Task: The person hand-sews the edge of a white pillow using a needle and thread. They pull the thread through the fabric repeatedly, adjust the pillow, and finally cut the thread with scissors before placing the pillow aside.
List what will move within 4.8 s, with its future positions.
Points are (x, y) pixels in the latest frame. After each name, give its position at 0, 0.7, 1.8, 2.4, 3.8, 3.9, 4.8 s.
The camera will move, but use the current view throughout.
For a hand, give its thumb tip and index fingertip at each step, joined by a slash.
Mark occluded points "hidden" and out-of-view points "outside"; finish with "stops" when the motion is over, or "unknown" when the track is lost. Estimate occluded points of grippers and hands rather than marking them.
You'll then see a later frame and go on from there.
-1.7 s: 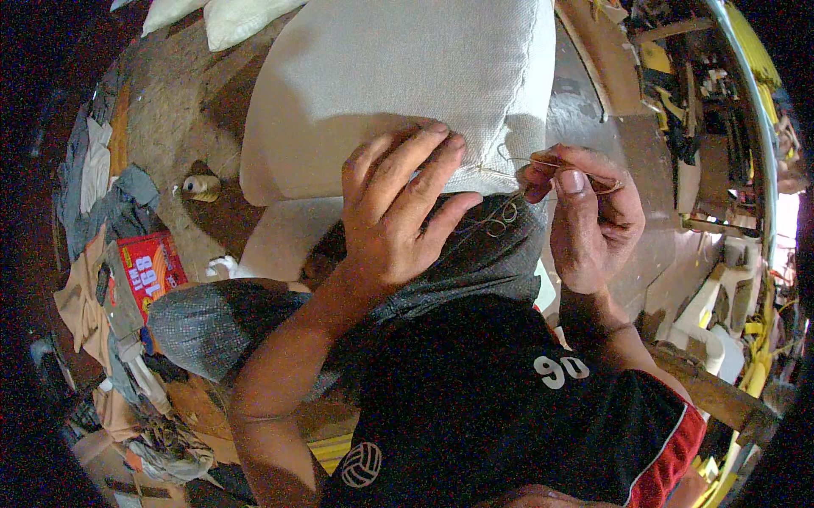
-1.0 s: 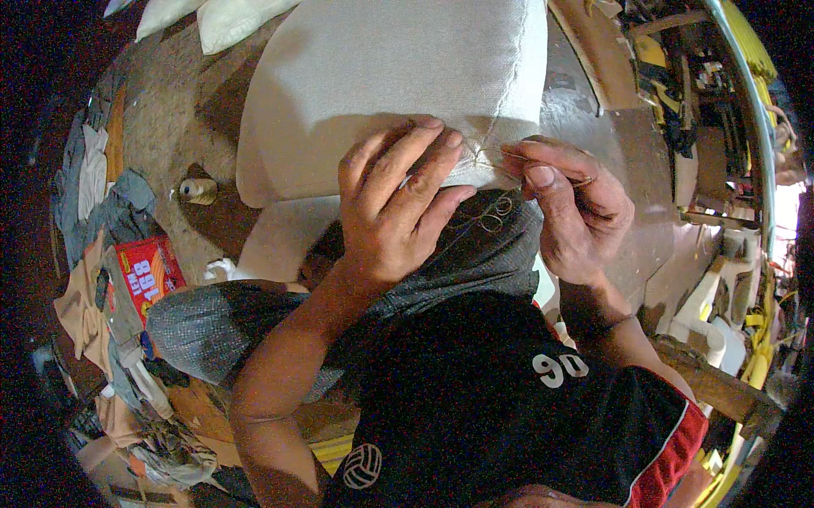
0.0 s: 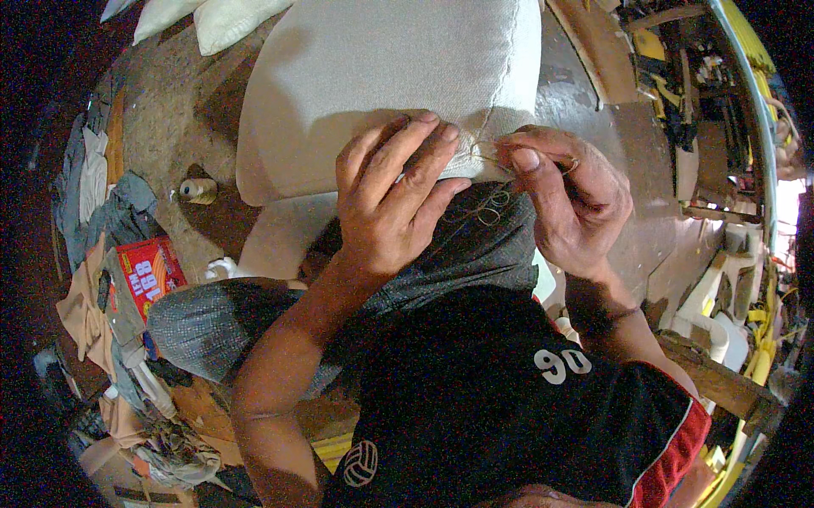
needle with beige thread: (485, 157) (483, 158) (478, 157) (450, 165) (499, 160) (502, 162) (425, 212)
left hand: (451, 184)/(454, 135) (454, 183)/(458, 132) (454, 186)/(442, 149) (379, 221)/(380, 204) (275, 265)/(271, 257) (283, 276)/(280, 271) (328, 316)/(333, 304)
right hand: (521, 155)/(514, 148) (518, 162)/(509, 148) (510, 144)/(502, 140) (502, 135)/(491, 118) (795, 234)/(796, 217) (795, 243)/(798, 225) (538, 244)/(543, 216)

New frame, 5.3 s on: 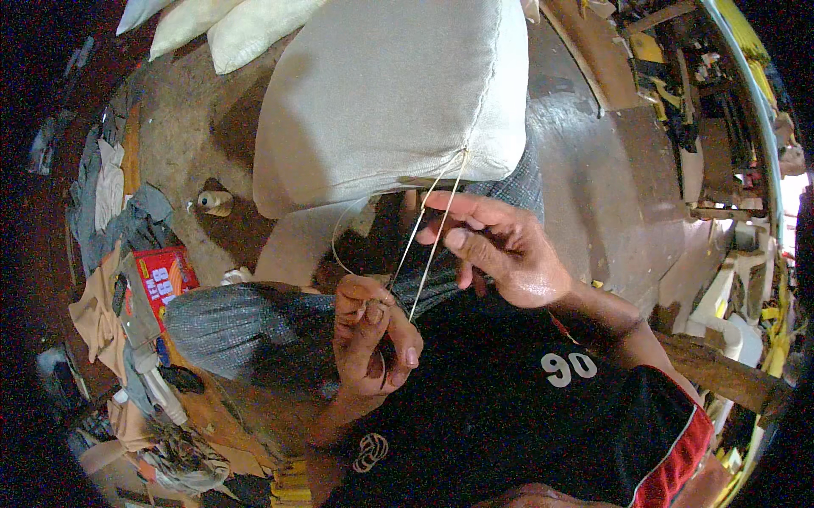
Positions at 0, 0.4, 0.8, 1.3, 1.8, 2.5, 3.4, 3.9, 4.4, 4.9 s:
needle with beige thread: (430, 222) (435, 223) (444, 220) (457, 203) (441, 210) (420, 217) (453, 168) (457, 182) (443, 205) (447, 210)
left hand: (369, 306)/(377, 293) (395, 299)/(405, 289) (428, 325)/(434, 322) (348, 303)/(346, 293) (385, 314)/(380, 319) (330, 325)/(339, 335) (285, 321)/(297, 312) (324, 253)/(330, 241) (389, 259)/(390, 252) (402, 290)/(407, 280)
right hand: (448, 239)/(427, 200) (435, 245)/(414, 186) (429, 245)/(412, 206) (550, 285)/(531, 276) (510, 231)/(499, 203) (496, 178)/(489, 167) (699, 166)/(690, 172) (740, 189)/(733, 169) (538, 252)/(546, 234) (475, 195)/(479, 170)

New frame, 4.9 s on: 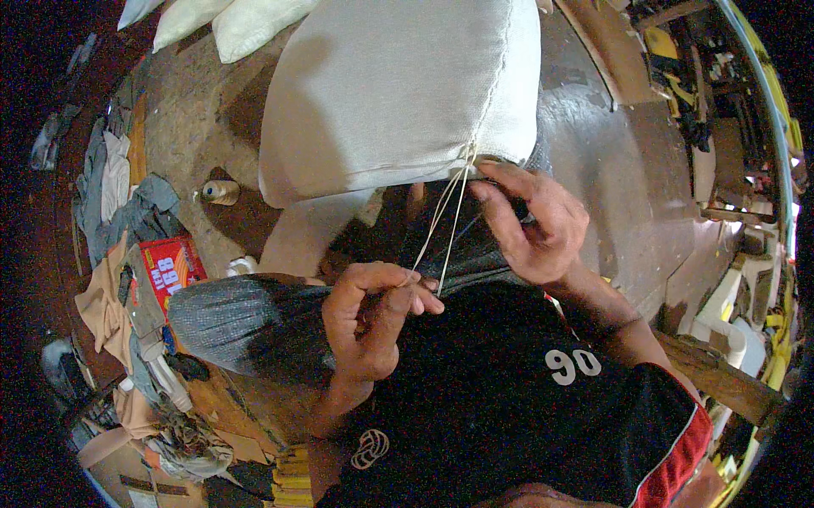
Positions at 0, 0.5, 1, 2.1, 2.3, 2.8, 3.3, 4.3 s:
needle with beige thread: (450, 207) (450, 221) (467, 229) (457, 171) (469, 161) (489, 176) (501, 194) (492, 163)
left hand: (402, 289)/(407, 279) (402, 308)/(407, 296) (427, 319)/(438, 307) (352, 262)/(361, 244) (357, 233)/(367, 215) (415, 200)/(411, 165) (487, 209)/(472, 186) (439, 173)/(448, 151)
right hand: (480, 191)/(486, 165) (494, 171)/(474, 153) (496, 185)/(487, 166) (533, 198)/(534, 188) (567, 227)/(552, 215) (578, 276)/(568, 277) (576, 274)/(568, 275) (499, 188)/(491, 188)

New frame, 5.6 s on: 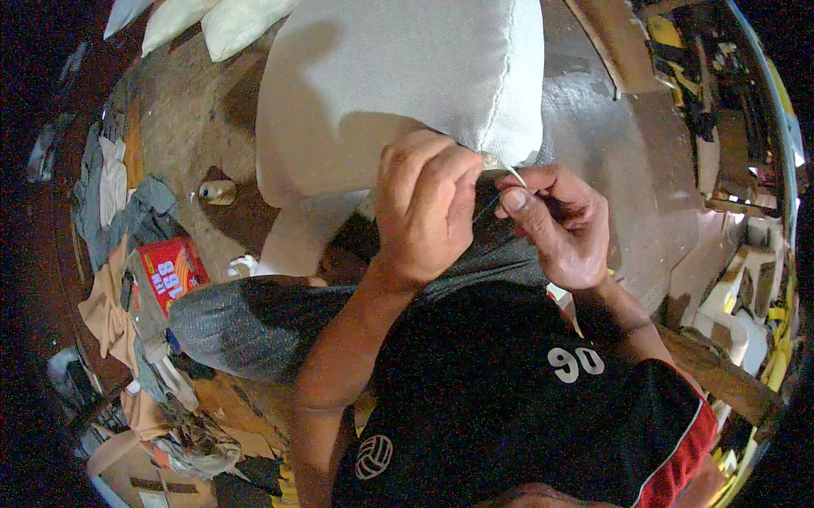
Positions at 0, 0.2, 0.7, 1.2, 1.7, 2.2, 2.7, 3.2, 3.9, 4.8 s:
needle with beige thread: (510, 170) (501, 174) (496, 167) (491, 168) (488, 165) (497, 163) (468, 148) (480, 153) (478, 166) (475, 172)
left hand: (471, 167)/(474, 157) (464, 169)/(465, 158) (475, 179)/(464, 166) (464, 168)/(455, 155) (461, 160)/(450, 150) (454, 158)/(453, 143) (454, 156)/(451, 141) (458, 158)/(456, 143) (454, 175)/(451, 163) (443, 176)/(441, 167)
right hand: (509, 192)/(500, 192) (516, 199)/(497, 196) (516, 187)/(495, 189) (509, 188)/(493, 190) (510, 186)/(495, 190) (537, 179)/(533, 172) (496, 170)/(483, 143) (493, 177)/(504, 156) (506, 174)/(507, 168) (502, 186)/(503, 173)

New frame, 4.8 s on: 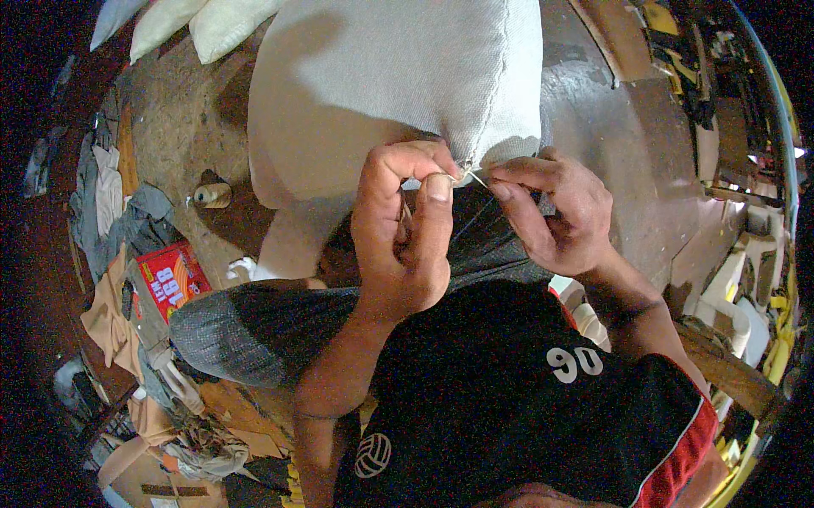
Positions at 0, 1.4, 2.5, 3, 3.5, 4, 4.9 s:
needle with beige thread: (472, 174) (496, 165) (507, 161) (520, 162) (501, 193) (498, 186) (506, 125)
left hand: (438, 180)/(435, 171) (462, 168)/(467, 140) (462, 158)/(455, 139) (464, 152)/(458, 136) (467, 160)/(457, 134) (467, 152)/(460, 127) (469, 161)/(444, 134)
right hand: (500, 187)/(501, 175) (546, 188)/(521, 176) (574, 192)/(553, 173) (584, 190)/(565, 174) (551, 232)/(523, 218) (543, 223)/(520, 220) (570, 100)/(548, 92)

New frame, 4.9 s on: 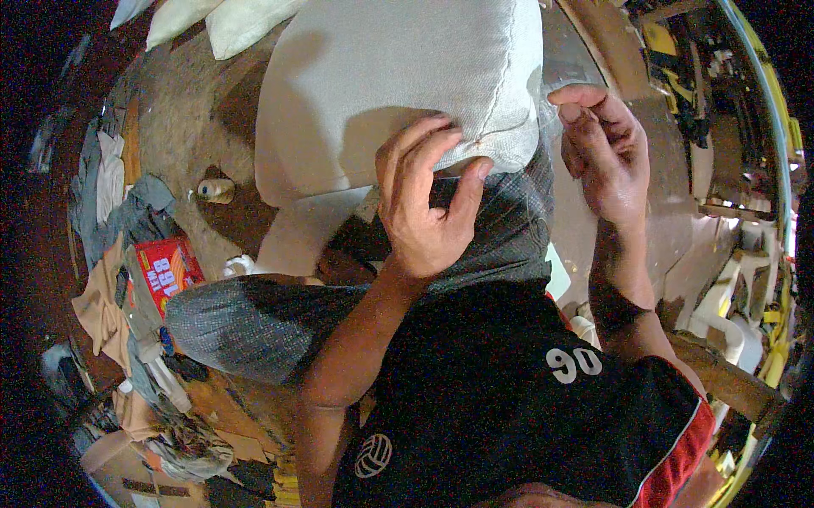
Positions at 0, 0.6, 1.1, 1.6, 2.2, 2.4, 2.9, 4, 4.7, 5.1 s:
needle with beige thread: (511, 128) (501, 106) (509, 113) (501, 111) (465, 238) (470, 185) (465, 190) (493, 143) (488, 149) (485, 151)
left hand: (476, 160)/(456, 132) (480, 163)/(478, 150) (474, 163)/(463, 135) (486, 156)/(481, 145) (389, 210)/(396, 193) (343, 186)/(349, 171) (349, 193)/(361, 176) (441, 149)/(434, 138) stops
right hand: (570, 106)/(549, 100) (531, 65)/(526, 54) (586, 104)/(578, 118) (559, 79)/(505, 75) (594, 263)/(580, 260) (620, 193)/(612, 195) (636, 180)/(633, 176) (552, 114)/(535, 111) (531, 140)/(521, 130) (531, 148)/(517, 136)

